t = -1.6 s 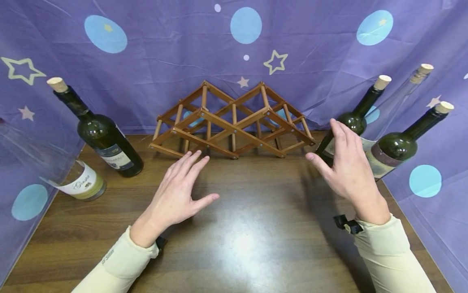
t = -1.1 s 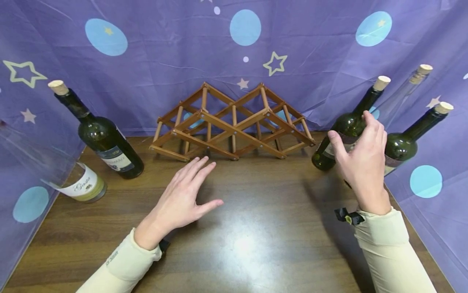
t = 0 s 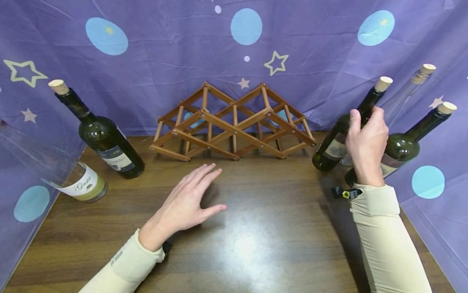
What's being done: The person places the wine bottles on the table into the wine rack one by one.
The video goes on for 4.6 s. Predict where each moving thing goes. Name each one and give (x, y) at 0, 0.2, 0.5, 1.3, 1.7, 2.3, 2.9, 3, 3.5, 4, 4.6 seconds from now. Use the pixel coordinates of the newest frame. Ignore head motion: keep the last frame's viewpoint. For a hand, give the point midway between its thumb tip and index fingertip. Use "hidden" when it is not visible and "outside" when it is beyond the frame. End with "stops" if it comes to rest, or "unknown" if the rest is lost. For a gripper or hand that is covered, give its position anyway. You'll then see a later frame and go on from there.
dark green wine bottle with cork: (346, 131) (344, 132) (341, 136) (324, 142) (310, 148) (286, 159) (271, 164) (270, 165) (265, 166) (260, 166) (251, 168)
left hand: (218, 188) (217, 188) (217, 187) (220, 183) (225, 181) (233, 179) (237, 180) (237, 180) (233, 178) (225, 178) (214, 180)
right hand: (357, 108) (354, 110) (353, 114) (338, 121) (323, 128) (302, 139) (288, 147) (286, 148) (283, 150) (277, 157) (275, 170)

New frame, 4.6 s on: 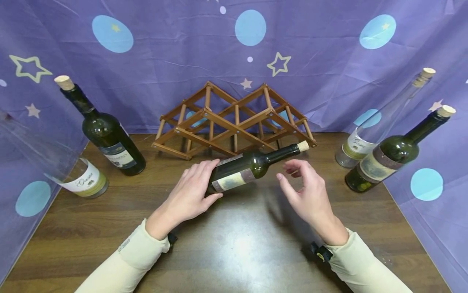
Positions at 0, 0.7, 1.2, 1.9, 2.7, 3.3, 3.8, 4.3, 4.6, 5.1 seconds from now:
dark green wine bottle with cork: (252, 168) (248, 179) (249, 187) (254, 193) (262, 185) (277, 179) (296, 175) (311, 175) (319, 175) (323, 173)
left hand: (216, 178) (212, 186) (214, 191) (217, 195) (211, 179) (188, 151) (174, 138) (170, 134) (171, 133) (169, 130)
right hand: (276, 170) (269, 173) (264, 183) (270, 191) (285, 187) (297, 186) (313, 187) (328, 189) (335, 189) (338, 189)

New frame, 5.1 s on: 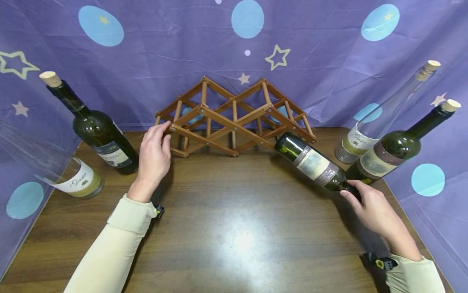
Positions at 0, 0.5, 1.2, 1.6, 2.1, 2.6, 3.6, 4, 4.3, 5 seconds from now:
dark green wine bottle with cork: (322, 170) (318, 169) (303, 165) (295, 160) (292, 153) (290, 145) (287, 138) stops
right hand: (338, 187) (333, 187) (310, 195) (300, 190) (293, 182) (289, 173) (288, 163) (288, 162) (288, 161) (299, 158)

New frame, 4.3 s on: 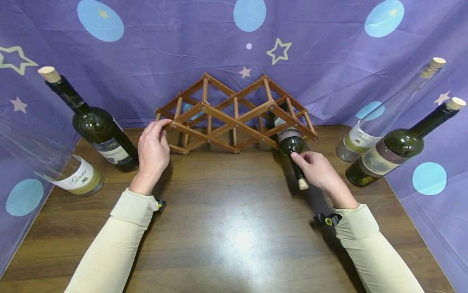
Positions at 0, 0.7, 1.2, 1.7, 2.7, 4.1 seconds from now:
left hand: (162, 125) (163, 123) (163, 125) (170, 130) (192, 158) (205, 179)
right hand: (290, 159) (300, 156) (323, 147) (362, 136) (423, 124) (411, 129)

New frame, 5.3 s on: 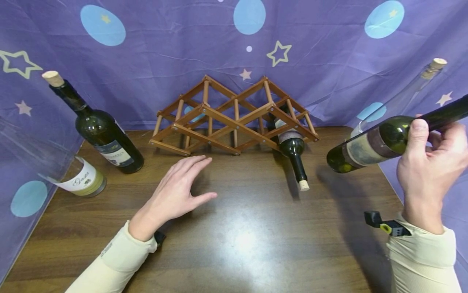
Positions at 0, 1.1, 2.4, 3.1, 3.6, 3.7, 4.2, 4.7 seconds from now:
dark green wine bottle with cork: (392, 138) (359, 132) (284, 156) (274, 160) (269, 160) (268, 160) (259, 158) (253, 161)
left hand: (208, 177) (220, 169) (245, 174) (242, 175) (237, 172) (236, 171) (227, 169) (220, 170)
right hand: (418, 116) (388, 111) (300, 140) (287, 145) (284, 147) (283, 147) (284, 156) (287, 161)

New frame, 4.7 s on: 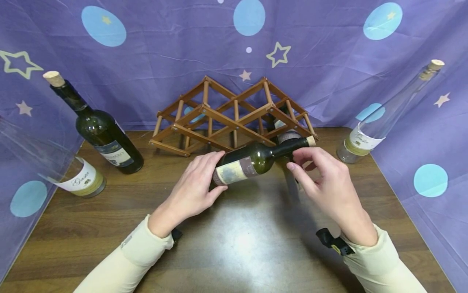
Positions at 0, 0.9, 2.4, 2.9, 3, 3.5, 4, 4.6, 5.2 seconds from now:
dark green wine bottle with cork: (253, 161) (250, 178) (261, 180) (263, 177) (265, 176) (277, 172) (287, 168) (300, 164) (305, 159)
left hand: (220, 170) (217, 181) (219, 178) (213, 171) (212, 170) (199, 156) (180, 142) (168, 133) (167, 130)
right hand: (286, 161) (270, 175) (279, 180) (287, 180) (289, 180) (300, 181) (309, 180) (319, 180) (324, 177)

